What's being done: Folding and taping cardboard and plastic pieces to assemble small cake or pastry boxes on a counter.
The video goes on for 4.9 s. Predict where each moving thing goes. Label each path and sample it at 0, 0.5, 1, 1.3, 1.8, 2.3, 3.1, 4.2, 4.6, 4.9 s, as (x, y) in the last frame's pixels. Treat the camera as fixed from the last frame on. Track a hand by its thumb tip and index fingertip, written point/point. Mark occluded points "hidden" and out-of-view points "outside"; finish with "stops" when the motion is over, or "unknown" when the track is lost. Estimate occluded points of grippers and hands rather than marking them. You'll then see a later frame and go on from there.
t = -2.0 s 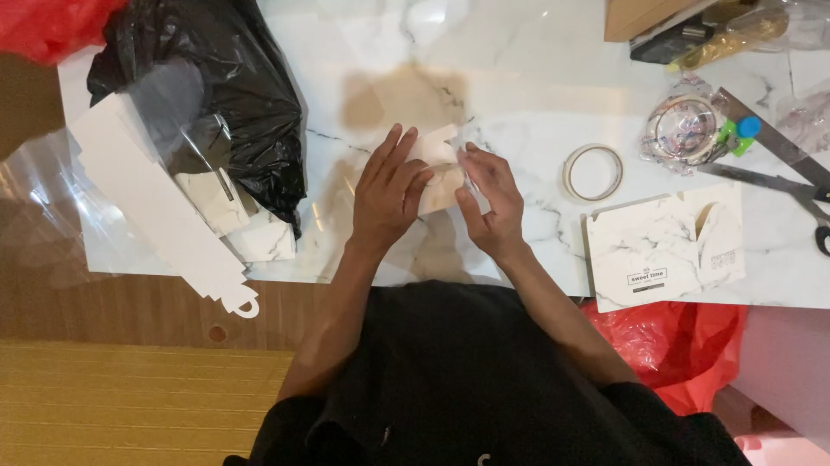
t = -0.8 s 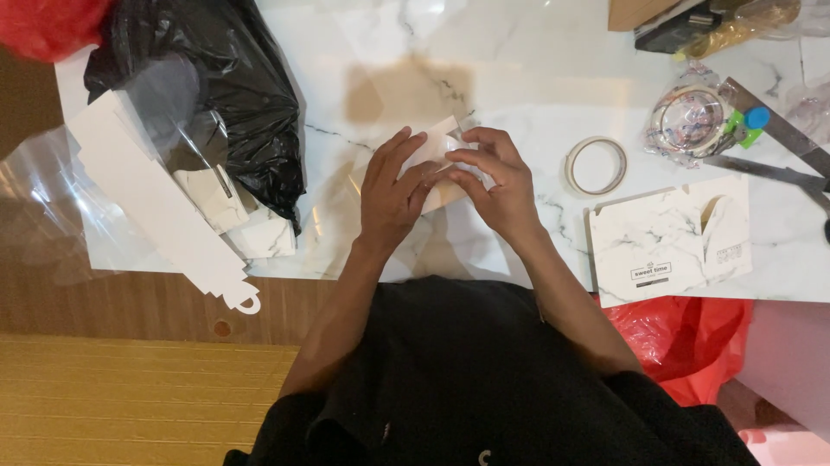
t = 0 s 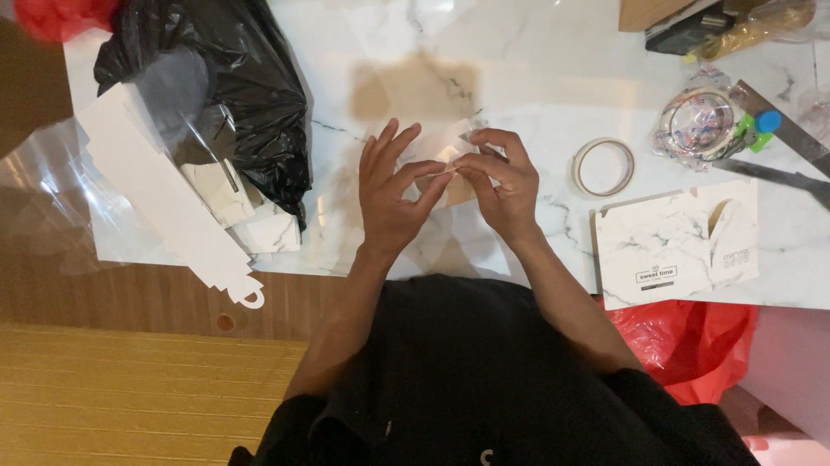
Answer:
small white gift box with clear sides: (444, 164) (444, 161) (443, 165) (448, 167) (451, 171) (444, 171) (481, 177) stops
left hand: (453, 173)/(443, 167) (429, 170)/(419, 178) (445, 168)/(443, 167) (446, 174)/(442, 171) (446, 180)/(445, 178) (436, 177)/(434, 176) (385, 222)/(394, 224) (464, 202)/(460, 181) (455, 204)/(430, 168) (442, 201)/(413, 157)
right hand: (459, 161)/(454, 160) (461, 159)/(458, 160) (457, 165)/(458, 161) (458, 216)/(507, 99) (457, 225)/(493, 111) (449, 212)/(452, 152) (504, 175)/(503, 175) (491, 182)/(489, 180) stops

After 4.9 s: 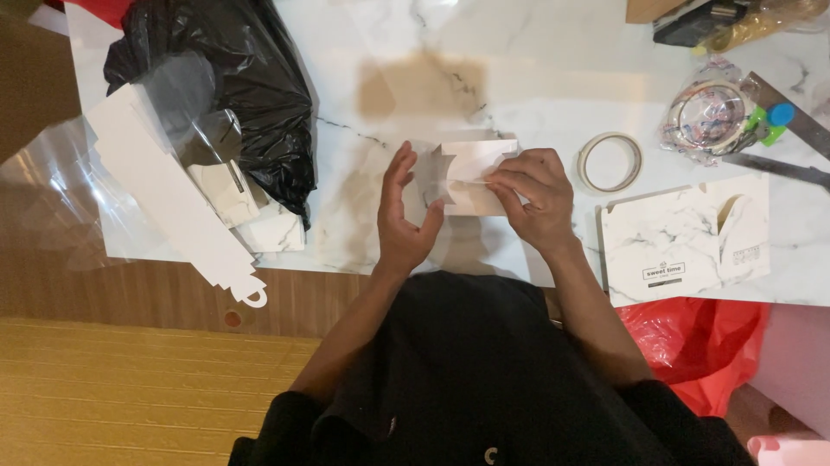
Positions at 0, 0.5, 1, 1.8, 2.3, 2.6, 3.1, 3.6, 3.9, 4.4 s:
left hand: (441, 198)/(412, 153) (407, 186)/(402, 151) (439, 197)/(437, 154) (464, 184)/(462, 170) (468, 177)/(466, 174) (465, 181)/(468, 182) (463, 185)/(468, 182) (442, 178)/(429, 154) (441, 174)/(435, 150) (432, 171)/(419, 151)
right hand: (487, 178)/(486, 178) (485, 177)/(483, 177) (478, 179)/(476, 179) (481, 177)/(481, 176) (494, 175)/(501, 183) (496, 180)/(503, 190) (471, 198)/(472, 174) (475, 184)/(472, 179) stops

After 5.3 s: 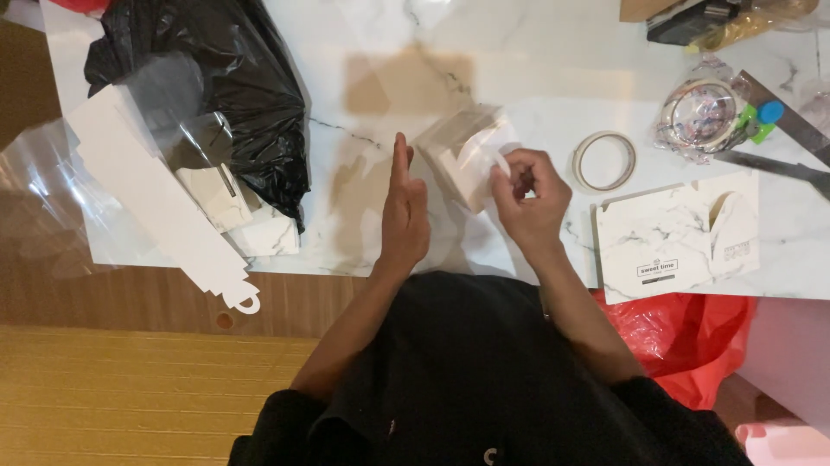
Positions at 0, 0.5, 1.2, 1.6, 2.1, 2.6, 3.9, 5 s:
small white gift box with clear sides: (472, 158) (492, 162) (470, 180) (469, 184) (468, 183) (469, 177) (491, 156) outside
left hand: (416, 180)/(400, 138) (475, 201)/(484, 180) (434, 160)/(433, 146) (445, 160)/(441, 149) (433, 172)/(428, 159) (437, 179)/(432, 159) (475, 219)/(425, 127) (405, 186)/(377, 147)
right hand: (497, 166)/(503, 162) (510, 158)/(507, 185) (478, 184)/(477, 178) (468, 194)/(466, 193) (468, 185)/(468, 186) (474, 180)/(477, 180) (548, 144)/(545, 152) outside

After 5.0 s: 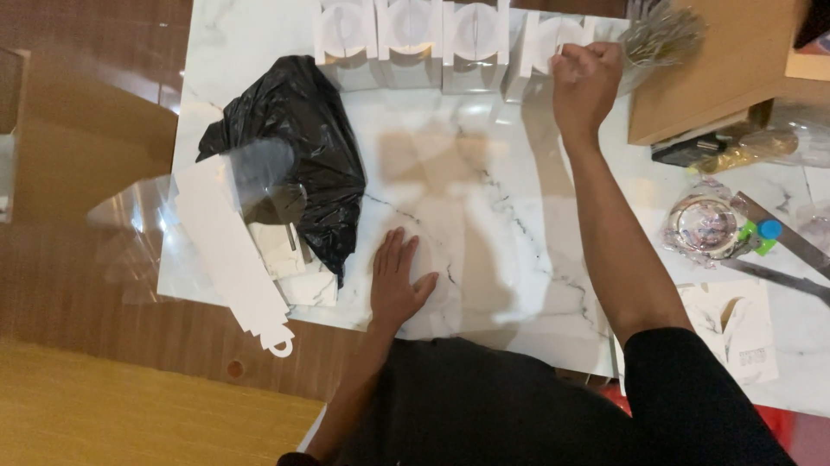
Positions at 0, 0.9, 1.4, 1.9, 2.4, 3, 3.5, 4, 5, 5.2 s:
small white gift box with clear sides: (551, 54) (527, 51) (527, 51) (527, 51) hidden hidden hidden hidden hidden hidden
flat white box blank with clear plastic wings: (227, 249) (227, 249) (198, 245) (25, 356) (327, 227) (470, 258) (473, 261) (480, 268) (475, 228) (481, 227)
left hand: (434, 274)/(414, 238) (270, 285)/(221, 290) (211, 318)/(205, 301) (45, 421)/(35, 402) (303, 276)/(301, 263) (417, 255)/(412, 235) (416, 238)/(413, 218) (426, 241)/(429, 224) (405, 203)/(365, 180) (402, 238)/(348, 226)
right hand: (557, 57)/(562, 55) (496, 220)/(494, 207) (498, 223)/(496, 215) (508, 224)/(501, 212) (513, 247)/(500, 238) (501, 281)/(516, 253) (473, 303)/(506, 256) (549, 237)/(548, 241) (481, 227)/(491, 197) (499, 229)/(498, 210)

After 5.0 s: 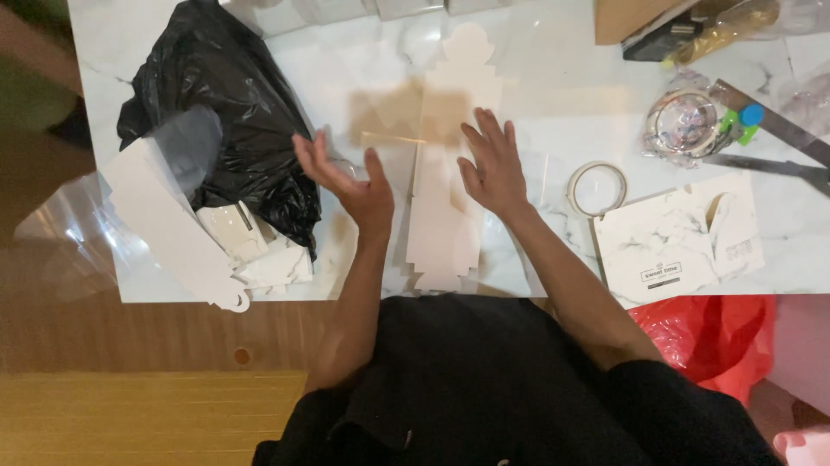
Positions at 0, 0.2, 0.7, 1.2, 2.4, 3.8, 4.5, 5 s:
left hand: (371, 148)/(321, 131) (376, 187)/(316, 185) (410, 177)/(400, 162) (432, 182)/(407, 145) (401, 182)/(402, 151) (386, 188)/(361, 188) (408, 245)/(433, 224) (426, 240)/(426, 226)
right hand: (457, 159)/(462, 125) (476, 158)/(471, 137) (453, 185)/(459, 135) (451, 188)/(444, 152) (501, 217)/(504, 195) (522, 191)/(525, 180) (489, 198)/(472, 176) (497, 207)/(478, 175)

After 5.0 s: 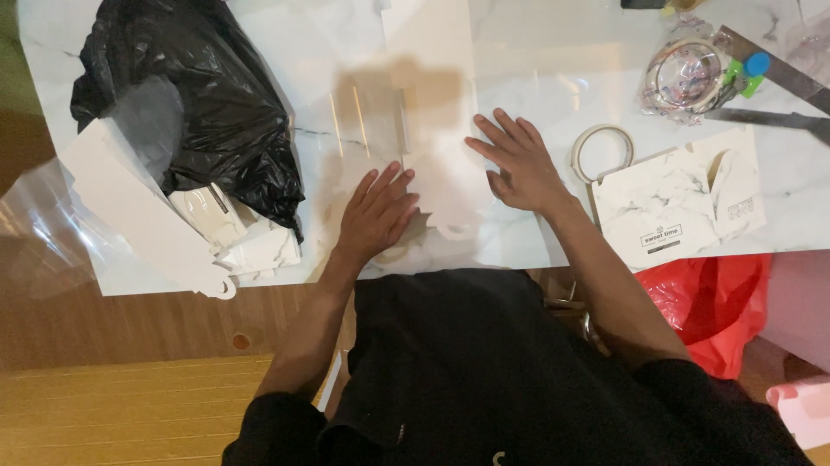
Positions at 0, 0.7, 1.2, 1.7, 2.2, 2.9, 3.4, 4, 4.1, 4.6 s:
flat white box blank with clear plastic wings: (436, 114) (431, 100) (428, 97) (422, 137) (433, 134) (422, 142) (439, 132) (436, 136) stops
left hand: (417, 208)/(417, 193) (418, 162)/(396, 154) (402, 164)/(402, 161) (405, 213)/(392, 198) (419, 215)/(401, 193) (424, 230)/(403, 193) (446, 218)/(426, 171) (450, 224)/(429, 178) stops
right hand: (489, 174)/(469, 140) (457, 155)/(476, 138) (475, 158)/(470, 151) (435, 210)/(432, 177) (426, 230)/(418, 187) (441, 219)/(427, 182) (497, 173)/(503, 145) (481, 182)/(484, 158) (481, 183)/(480, 160) (476, 206)/(459, 187)

